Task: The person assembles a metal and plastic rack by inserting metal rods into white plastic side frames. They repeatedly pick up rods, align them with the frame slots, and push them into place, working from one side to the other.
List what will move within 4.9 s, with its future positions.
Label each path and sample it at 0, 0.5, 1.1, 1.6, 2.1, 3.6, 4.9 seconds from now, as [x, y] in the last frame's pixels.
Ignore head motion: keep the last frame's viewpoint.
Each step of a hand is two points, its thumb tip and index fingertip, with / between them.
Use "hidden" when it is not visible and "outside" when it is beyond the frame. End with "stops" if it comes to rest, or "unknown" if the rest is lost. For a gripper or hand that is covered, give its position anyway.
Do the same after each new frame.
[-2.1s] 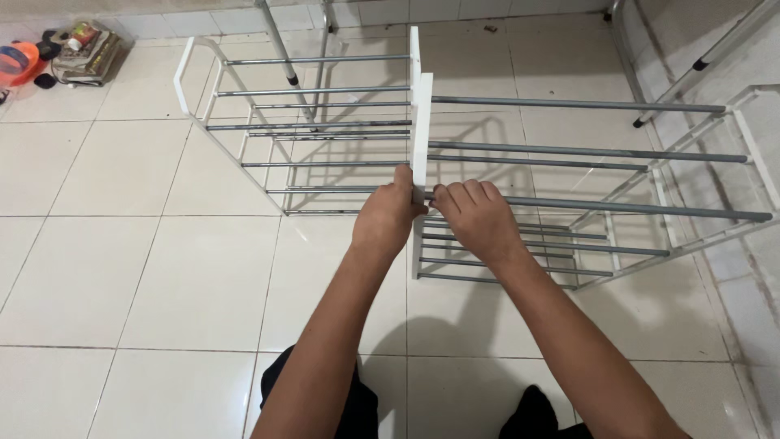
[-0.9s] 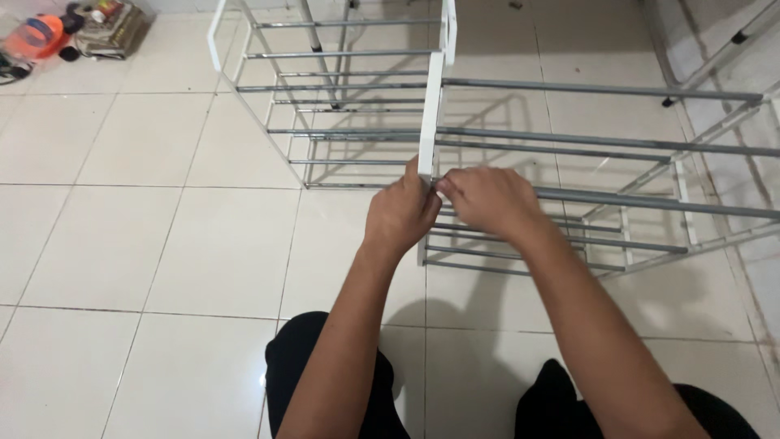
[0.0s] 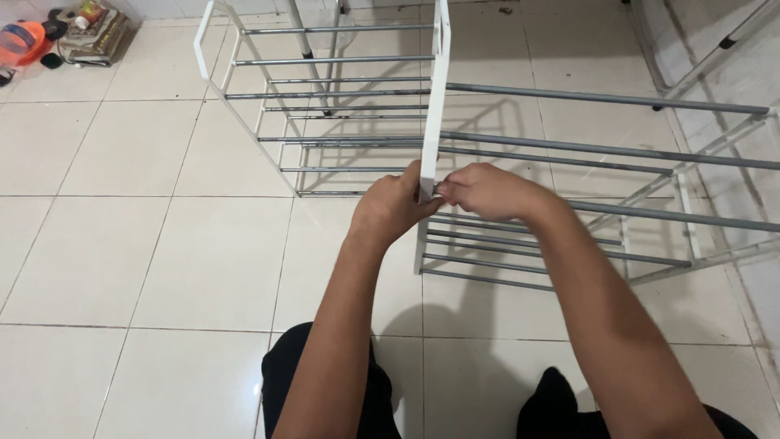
white shoe rack with gray rods: [579, 173] [572, 176] [567, 176] [569, 175] [565, 175] [559, 168] [564, 174]
gray metal rod: [615, 210] [607, 207] [602, 205] [604, 209] [598, 209] [593, 198] [599, 206]
left hand: [443, 205]/[426, 166] [442, 208]/[429, 182] [439, 204]/[427, 164] [437, 208]/[428, 171] [437, 202]/[429, 168] [436, 194]/[430, 162] [437, 195]/[436, 165]
right hand: [434, 188]/[446, 205] [446, 193]/[457, 187] [442, 191]/[450, 178] [443, 187]/[451, 200] [448, 193]/[444, 182] [430, 190]/[443, 179] [429, 188]/[451, 188]

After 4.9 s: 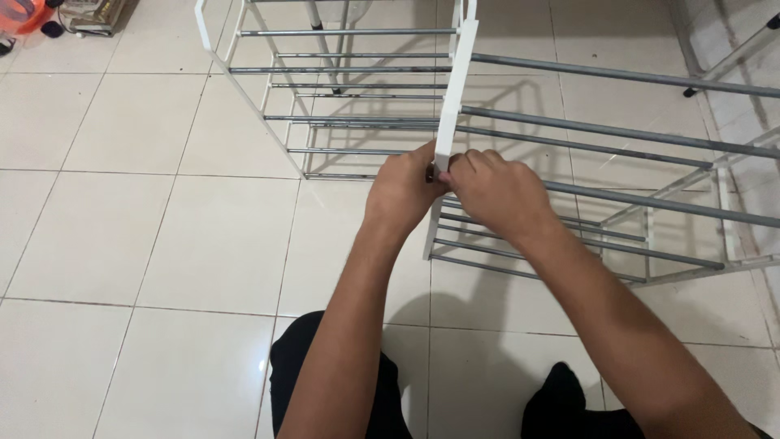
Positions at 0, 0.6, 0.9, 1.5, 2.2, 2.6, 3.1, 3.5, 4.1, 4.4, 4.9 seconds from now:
white shoe rack with gray rods: [591, 165] [594, 159] [596, 159] [594, 156] [583, 167] [512, 167] [523, 160] [511, 161] [504, 159] [505, 157] [523, 153]
gray metal rod: [628, 200] [624, 191] [625, 193] [620, 191] [645, 206] [571, 211] [662, 230] [614, 216] [590, 215] [605, 242] [567, 271]
left hand: [451, 183]/[450, 151] [450, 183]/[452, 150] [450, 181]/[451, 154] [442, 180]/[451, 149] [442, 181]/[423, 157] [378, 182]/[350, 173] [707, 294]/[723, 244] outside/[774, 227] outside/[739, 239] outside/[724, 238] [664, 238]/[689, 206]
right hand: [443, 176]/[466, 176] [445, 178]/[468, 182] [445, 178]/[465, 180] [447, 180]/[471, 181] [668, 245]/[705, 216] outside outside outside outside outside outside

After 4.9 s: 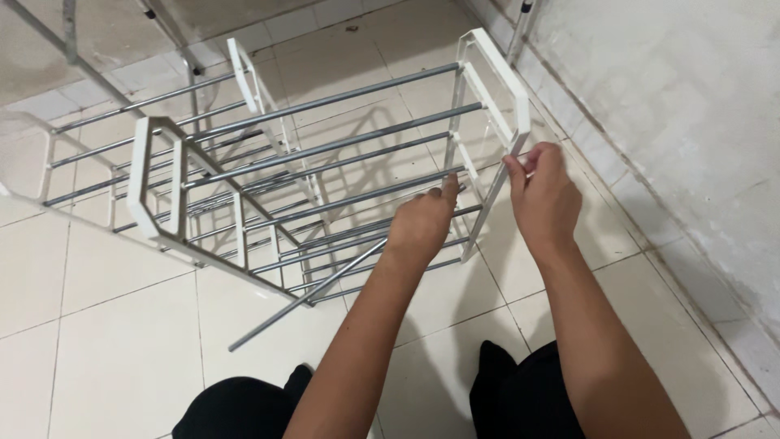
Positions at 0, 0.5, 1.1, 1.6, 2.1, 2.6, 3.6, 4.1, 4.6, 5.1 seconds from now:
white shoe rack with gray rods: [341, 177] [348, 185] [348, 185] [348, 185] [348, 185] [348, 185] [380, 193] [377, 201] [382, 202] [373, 200]
gray metal rod: [347, 266] [321, 278] [420, 260] [429, 281] [405, 302] [392, 300] [326, 314] stops
gray metal rod: [335, 145] [335, 145] [335, 145] [335, 145] [335, 145] [335, 145] [339, 163] [347, 180] [351, 184] [339, 188]
left hand: [442, 209]/[448, 179] [439, 228]/[427, 204] [356, 281]/[337, 278] [368, 305]/[358, 304] [324, 343]/[320, 322] [318, 332]/[315, 314] [244, 227]/[222, 199] [215, 231]/[187, 217] [211, 232]/[195, 227] [217, 227]/[204, 222]
right hand: [508, 161]/[532, 156] [462, 228]/[448, 216] [519, 234]/[524, 228] [435, 292]/[420, 281] [418, 309]/[410, 300] [403, 295]/[399, 285] [334, 199]/[316, 161] [285, 208]/[280, 191] [282, 205]/[309, 202] [240, 226]/[223, 208]

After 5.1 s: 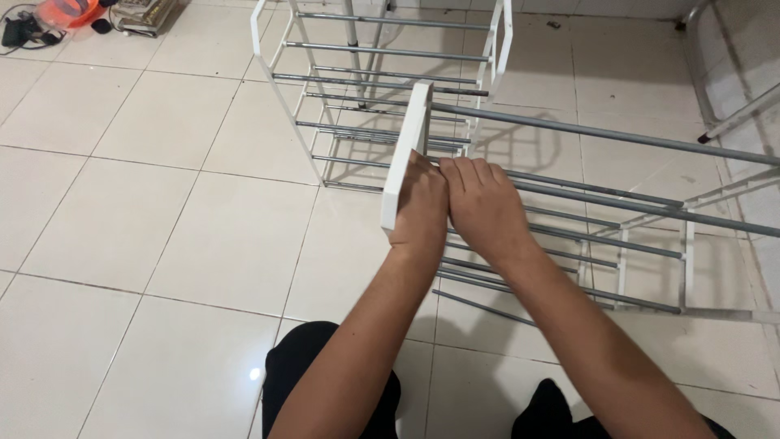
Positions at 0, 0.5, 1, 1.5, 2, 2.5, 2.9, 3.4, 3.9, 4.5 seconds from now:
white shoe rack with gray rods: [561, 217] [571, 216] [566, 217] [569, 235] [564, 224] [565, 232] [566, 236] [567, 230] [565, 236] [564, 237]
gray metal rod: [600, 200] [601, 196] [596, 201] [605, 221] [601, 203] [600, 213] [606, 223] [603, 216] [608, 226] [602, 226]
left hand: [415, 176]/[407, 167] [424, 170]/[416, 170] [421, 172]/[414, 168] [420, 172]/[416, 167] [423, 171]/[414, 162] [415, 171]/[409, 159] [423, 177]/[421, 138] [416, 175]/[412, 143] [422, 182]/[423, 141] [420, 172]/[412, 151]
right hand: [452, 189]/[448, 165] [438, 163]/[463, 187] [448, 178]/[456, 169] [454, 186]/[453, 163] [454, 168]/[466, 186] [456, 185]/[457, 168] [451, 168]/[461, 186] [444, 194]/[443, 175] [443, 183]/[449, 188] [442, 181]/[446, 171]

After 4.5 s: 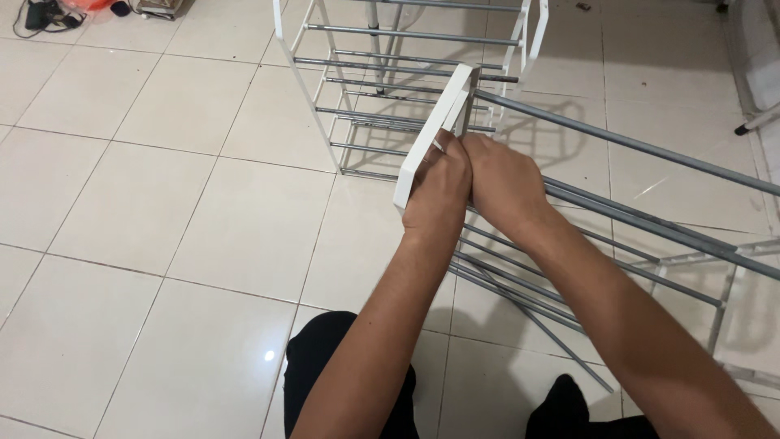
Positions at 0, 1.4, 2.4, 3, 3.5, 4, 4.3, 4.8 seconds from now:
white shoe rack with gray rods: [587, 228] [586, 237] [589, 242] stops
gray metal rod: [634, 221] [635, 232] [637, 235] [640, 246] [630, 245] stops
right hand: [461, 168]/[466, 157] [459, 144]/[463, 175] [478, 173]/[480, 164] [471, 162]/[470, 183] [471, 177]/[474, 172] [457, 168]/[462, 160] [456, 175]/[459, 168] [454, 173]/[452, 175]

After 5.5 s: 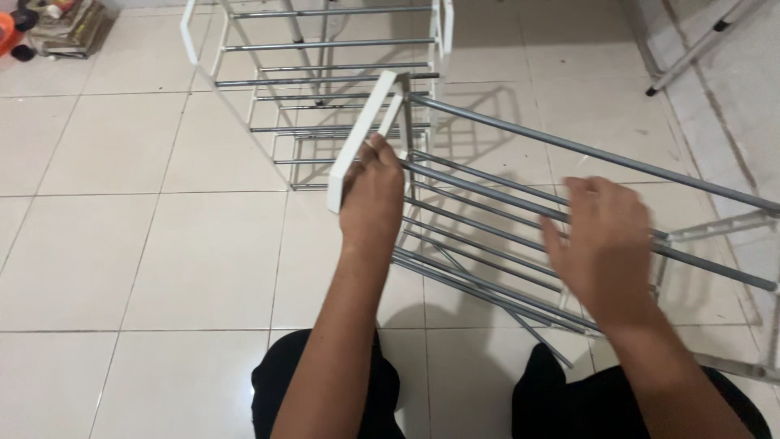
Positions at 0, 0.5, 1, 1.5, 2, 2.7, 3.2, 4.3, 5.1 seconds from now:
white shoe rack with gray rods: [536, 222] [530, 224] [526, 229] [511, 236] [481, 237] [468, 224] [466, 222] [467, 227] [462, 233]
gray metal rod: [579, 222] [551, 220] [516, 204] [521, 217] [494, 247] [476, 229] [467, 235] [472, 240] [461, 254]
left hand: [375, 174]/[370, 134] [361, 188]/[347, 135] [515, 252]/[537, 198] [628, 241]/[614, 235] [606, 238]/[598, 236] [650, 223]/[646, 221] [656, 218]/[623, 222] [668, 219]/[641, 215] [661, 213]/[640, 209]
right hand: [549, 222]/[570, 185] [675, 231]/[690, 240] [652, 206]/[661, 229] [677, 264]/[766, 236] [690, 239]/[738, 191] [663, 229]/[705, 204] [671, 228]/[700, 206] [679, 231]/[705, 199] [665, 225]/[689, 199]

